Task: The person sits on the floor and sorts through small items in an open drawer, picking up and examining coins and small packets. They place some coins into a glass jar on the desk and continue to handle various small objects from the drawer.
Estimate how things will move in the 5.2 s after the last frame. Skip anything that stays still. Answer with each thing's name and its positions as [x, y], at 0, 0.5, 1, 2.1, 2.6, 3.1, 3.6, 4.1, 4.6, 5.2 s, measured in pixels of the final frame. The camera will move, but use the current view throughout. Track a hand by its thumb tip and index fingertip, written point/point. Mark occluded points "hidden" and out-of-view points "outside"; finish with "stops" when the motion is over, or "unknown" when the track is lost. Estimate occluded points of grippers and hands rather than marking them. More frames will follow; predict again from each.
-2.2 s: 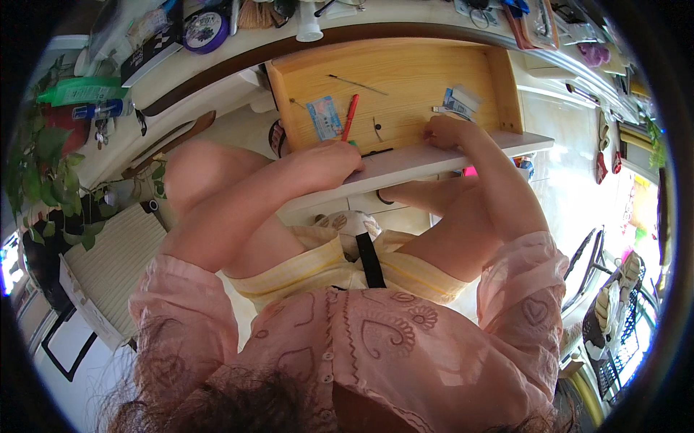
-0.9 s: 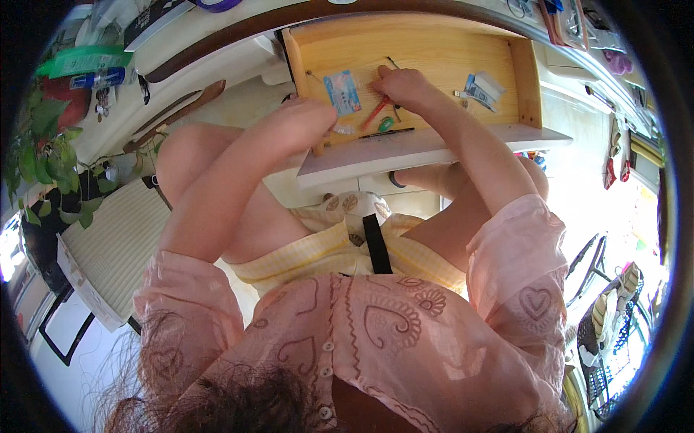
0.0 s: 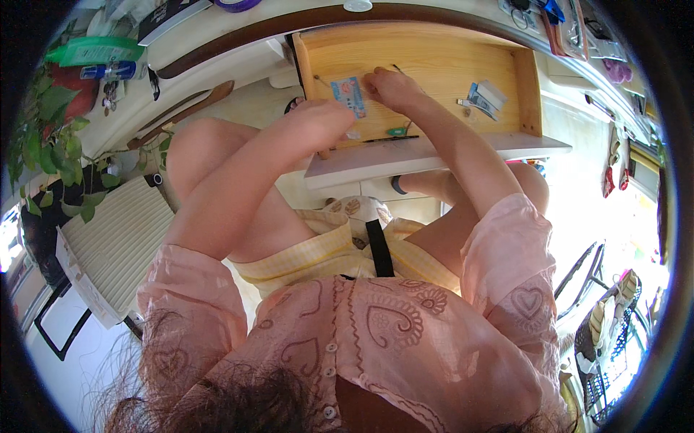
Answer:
clear plastic wrapper: [352, 134] [352, 134] [352, 134] [410, 99] [436, 76] [438, 87] [427, 111] [420, 91] [440, 89] [426, 89]
left hand: [341, 133]/[333, 136] [348, 99]/[352, 86] [339, 98]/[338, 96] [399, 96]/[395, 104] [398, 62]/[395, 75] [409, 80]/[405, 92] [417, 112]/[414, 115] [410, 101]/[405, 98] [403, 90]/[401, 95] [406, 90]/[405, 89]
right hand: [371, 92]/[372, 85] [379, 100]/[379, 98] [370, 116]/[367, 114] [421, 97]/[417, 96] [462, 85]/[459, 88] [459, 89]/[456, 92] [435, 95]/[435, 91] [425, 100]/[423, 98] [445, 93]/[446, 90] [441, 95]/[440, 94]

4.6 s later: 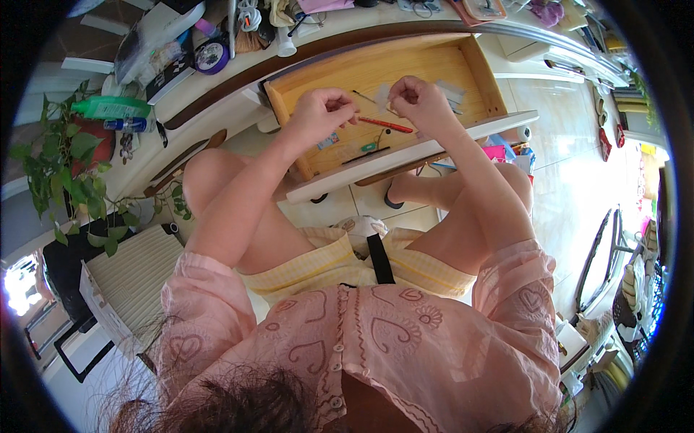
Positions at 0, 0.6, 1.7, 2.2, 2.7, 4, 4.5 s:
clear plastic wrapper: [384, 97] [371, 101] [369, 115] [374, 96] [377, 101] [362, 113] [365, 110]
left hand: [355, 108]/[356, 112] [356, 106]/[357, 107] [373, 125]/[366, 127] [345, 79]/[345, 99] [351, 77]/[351, 100] [365, 112]/[364, 111] [355, 101]/[360, 105]
right hand: [392, 100]/[394, 98] [390, 103]/[390, 103] [382, 107]/[377, 109] [391, 91]/[392, 103] [404, 70]/[406, 86] [376, 105]/[373, 111] [394, 104]/[390, 102]

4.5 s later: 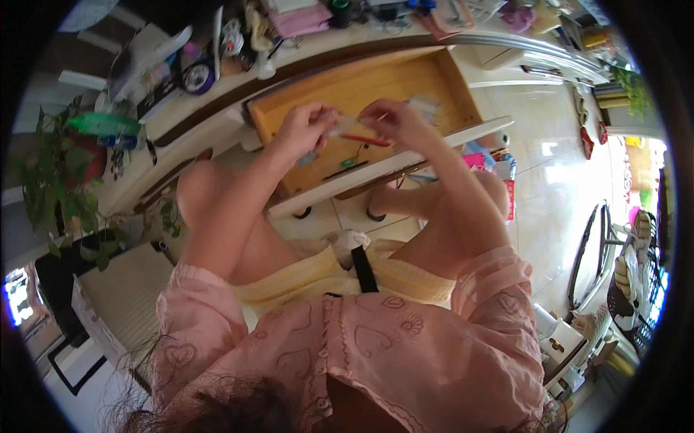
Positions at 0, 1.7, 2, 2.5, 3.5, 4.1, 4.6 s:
clear plastic wrapper: [343, 127] hidden hidden hidden [315, 121] stops
small green keychain light: [348, 162] [348, 162] [348, 162] [345, 163] [347, 116] [341, 116] [344, 110]
left hand: [332, 118]/[337, 122] [299, 126]/[314, 125] [303, 127]/[317, 124] [306, 126]/[320, 122] [340, 119]/[346, 118] [345, 121]/[343, 117] [342, 119]/[346, 110]
right hand: [370, 119]/[366, 118] [371, 159]/[368, 159] [374, 165]/[372, 162] [363, 167]/[356, 158] [367, 121]/[366, 120] [357, 126]/[359, 112] [363, 121]/[360, 114]

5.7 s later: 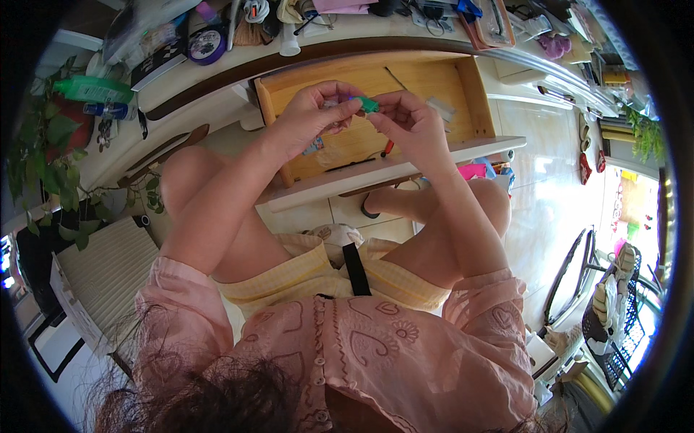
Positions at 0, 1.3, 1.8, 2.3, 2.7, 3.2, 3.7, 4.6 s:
small green keychain light: [368, 104] [367, 107] [369, 104] [369, 106] [366, 104] [368, 109] [363, 99] outside
left hand: [356, 104]/[362, 101] [370, 123]/[373, 109] [367, 118]/[371, 105] [366, 116]/[371, 104] [370, 117]/[372, 105] [366, 119]/[369, 107] [361, 107]/[364, 97] [372, 91]/[374, 100]
right hand: [375, 118]/[375, 105] [374, 115]/[367, 115] [380, 113]/[367, 112] [381, 115]/[369, 109] [384, 113]/[368, 112] [381, 114]/[368, 116] [377, 107]/[369, 107] outside

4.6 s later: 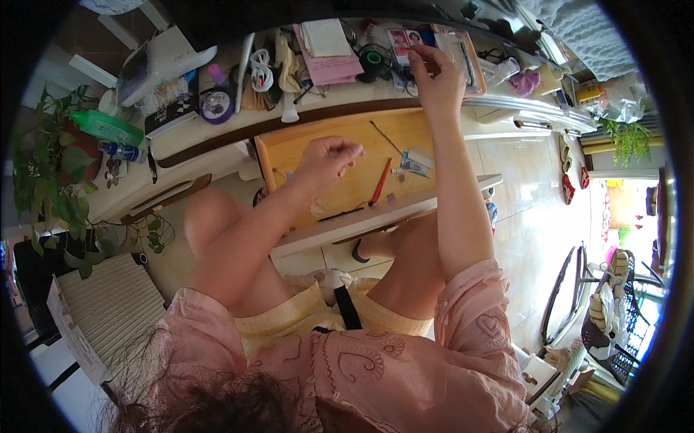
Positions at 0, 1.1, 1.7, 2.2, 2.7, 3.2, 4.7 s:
thin pen refill: [386, 137] [387, 134] [365, 154] [390, 133] [397, 126] [432, 111] [385, 66]
clear plastic wrapper: hidden hidden hidden [322, 157] hidden hidden [279, 102]
left hand: [359, 149]/[361, 157] [318, 134]/[328, 151] [331, 144]/[331, 147] [348, 156]/[346, 158] [347, 138]/[357, 154] [363, 144]/[361, 157] [308, 81]/[305, 82]
right hand: [413, 55]/[417, 52] [397, 139]/[396, 137] [383, 155]/[381, 150] [374, 133]/[362, 144] [396, 119]/[375, 129] [432, 105]/[417, 111] [363, 66]/[356, 71]

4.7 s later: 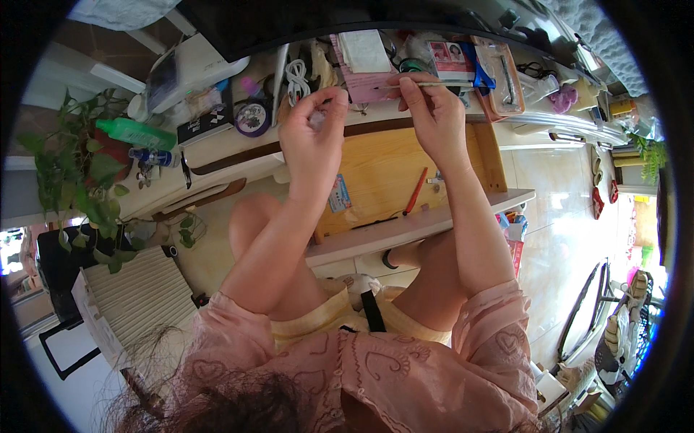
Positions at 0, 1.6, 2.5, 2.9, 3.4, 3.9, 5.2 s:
thin pen refill: [425, 84] [412, 91] [414, 90] [415, 90] [417, 90] [417, 93] [410, 96]
clear plastic wrapper: [317, 118] [331, 117] [331, 117] [329, 118] [329, 118] hidden [329, 119]
left hand: [347, 99]/[343, 97] [358, 107]/[359, 109] stops
right hand: [403, 84]/[396, 87] [392, 91]/[383, 94] [400, 86]/[391, 89] [401, 89]/[393, 92] [402, 89]/[395, 91] [404, 89]/[394, 92] [396, 93]/[388, 94]

